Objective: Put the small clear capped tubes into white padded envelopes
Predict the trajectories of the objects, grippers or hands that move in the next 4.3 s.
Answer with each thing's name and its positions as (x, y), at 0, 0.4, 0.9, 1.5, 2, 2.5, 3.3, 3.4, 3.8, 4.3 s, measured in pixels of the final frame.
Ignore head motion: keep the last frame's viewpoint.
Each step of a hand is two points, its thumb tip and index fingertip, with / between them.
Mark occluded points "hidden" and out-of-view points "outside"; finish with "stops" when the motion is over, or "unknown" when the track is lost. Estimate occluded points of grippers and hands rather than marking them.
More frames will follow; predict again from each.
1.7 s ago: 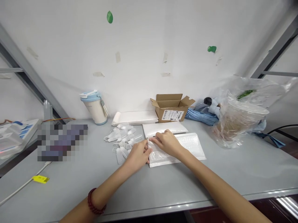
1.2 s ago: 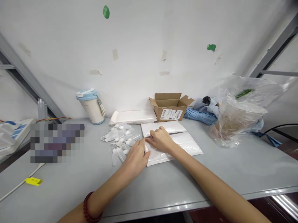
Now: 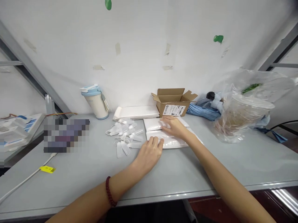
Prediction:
left hand: (154, 146)/(161, 139) (155, 145)/(162, 138) (155, 145)/(161, 138) (161, 148)/(163, 141) (160, 151)/(167, 143) (160, 148)/(165, 145) (136, 114)/(138, 114) (134, 112)/(136, 114) (131, 112)/(133, 111) (141, 126)/(143, 122)
right hand: (161, 127)/(159, 121) (162, 129)/(162, 120) (162, 127)/(165, 122) (159, 126)/(159, 120) (155, 131)/(156, 122) (155, 132)/(156, 122) unknown

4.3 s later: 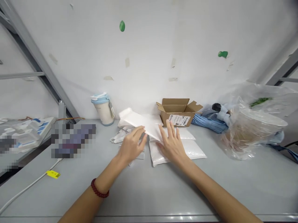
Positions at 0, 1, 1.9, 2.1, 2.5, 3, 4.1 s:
white padded envelope: (145, 125) (159, 137) (166, 140) (171, 140) stops
small clear capped tube: hidden hidden hidden hidden (119, 137) (118, 139) (134, 130)
left hand: (145, 136)/(147, 132) (138, 133)/(138, 129) unknown
right hand: (159, 140)/(159, 124) (159, 151)/(153, 129) (160, 148)/(154, 133) (163, 143)/(159, 130) stops

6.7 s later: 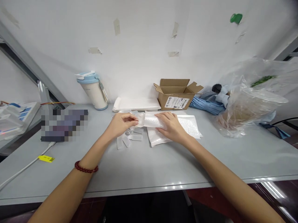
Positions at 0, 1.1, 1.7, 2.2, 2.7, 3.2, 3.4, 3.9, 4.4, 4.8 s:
white padded envelope: (168, 123) (164, 122) (168, 123) (166, 122) (169, 121) (169, 122) (166, 123) (161, 131) (169, 120) (175, 118)
small clear capped tube: (136, 137) (135, 138) (132, 120) (139, 119) hidden hidden hidden hidden hidden hidden
left hand: (139, 122)/(139, 121) (130, 133)/(129, 135) (127, 112)/(126, 113) (138, 116)/(136, 117) (145, 124)/(148, 124) (140, 119)/(140, 118) (143, 124)/(142, 124) (145, 132)/(142, 131) (139, 114)/(139, 123) (150, 128)/(154, 122)
right hand: (158, 127)/(154, 117) (159, 126)/(157, 114) (159, 126)/(155, 112) (158, 127)/(155, 113) (158, 128)/(154, 117) (157, 127)/(155, 115) (155, 129)/(153, 117) (154, 134)/(146, 121) (162, 122)/(155, 123) (163, 119)/(160, 122)

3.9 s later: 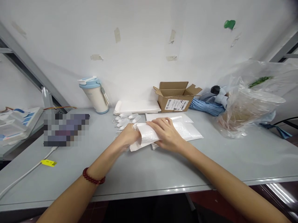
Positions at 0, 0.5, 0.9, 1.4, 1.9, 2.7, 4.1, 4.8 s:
white padded envelope: (161, 133) (168, 121) (174, 119) (168, 115) (174, 115) stops
white padded envelope: (137, 107) (137, 107) (137, 107) (137, 107) (137, 107) (139, 106) (153, 112) (160, 111)
left hand: (146, 134)/(143, 134) (140, 116)/(140, 125) (150, 130)/(154, 124) (152, 121)/(150, 124) (150, 119)/(150, 118) (137, 111)/(138, 112) (150, 122)/(153, 121) (161, 143)/(169, 141)
right hand: (155, 136)/(147, 123) (163, 124)/(155, 125) (163, 121)/(160, 124) (160, 123)/(164, 111) (163, 125)/(164, 119) (161, 124)/(162, 116) (167, 122)/(160, 116) (170, 119)/(165, 113)

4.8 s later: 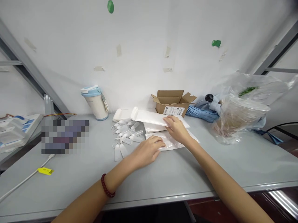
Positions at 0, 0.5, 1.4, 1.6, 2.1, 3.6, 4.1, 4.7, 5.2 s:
white padded envelope: (157, 119) (158, 120) (166, 133) (171, 137) (168, 134) (161, 132) (163, 132) stops
small clear capped tube: (124, 151) (124, 151) (124, 151) hidden hidden (125, 147) (127, 125) (131, 124) hidden
left hand: (158, 150)/(166, 148) (156, 138)/(154, 139) (144, 129)/(144, 125) (149, 132)/(147, 129) (146, 129)/(146, 130) (120, 141)/(123, 143) (124, 122)/(126, 124) (127, 125)/(128, 127) (122, 148)/(110, 151)
right hand: (167, 126)/(162, 120) (168, 125)/(163, 121) (151, 144)/(152, 120) (151, 144)/(153, 121) (150, 146)/(148, 125) (155, 140)/(151, 125) (156, 138)/(152, 124) (156, 136)/(153, 123) (156, 134)/(154, 121)

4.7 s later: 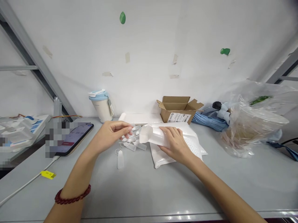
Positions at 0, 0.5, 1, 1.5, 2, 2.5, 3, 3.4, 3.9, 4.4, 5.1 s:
white padded envelope: (170, 139) (172, 139) (172, 139) (174, 142) (175, 140) (176, 139) (173, 140) (172, 141) (168, 146) (164, 141) (180, 138)
small clear capped tube: (121, 160) (118, 161) (138, 131) (148, 133) hidden hidden hidden hidden hidden hidden hidden
small clear capped tube: hidden hidden hidden hidden (128, 126) (131, 119) (151, 136) hidden hidden hidden hidden
left hand: (133, 131)/(133, 133) (125, 155)/(113, 157) (137, 129)/(135, 129) (145, 131)/(144, 130) (125, 128)/(125, 125) (124, 121)/(123, 119) (148, 136)/(149, 133) (145, 134)/(142, 133) (151, 143)/(145, 144) (146, 137)/(144, 139) (150, 141)/(157, 137)
right hand: (161, 144)/(158, 130) (162, 142)/(160, 128) (162, 143)/(160, 129) (163, 143)/(159, 131) (164, 140)/(161, 129) (164, 139)/(162, 128) (162, 141)/(160, 130) (161, 142)/(159, 131) (157, 150)/(154, 132) (165, 143)/(152, 135) (167, 137)/(158, 135)

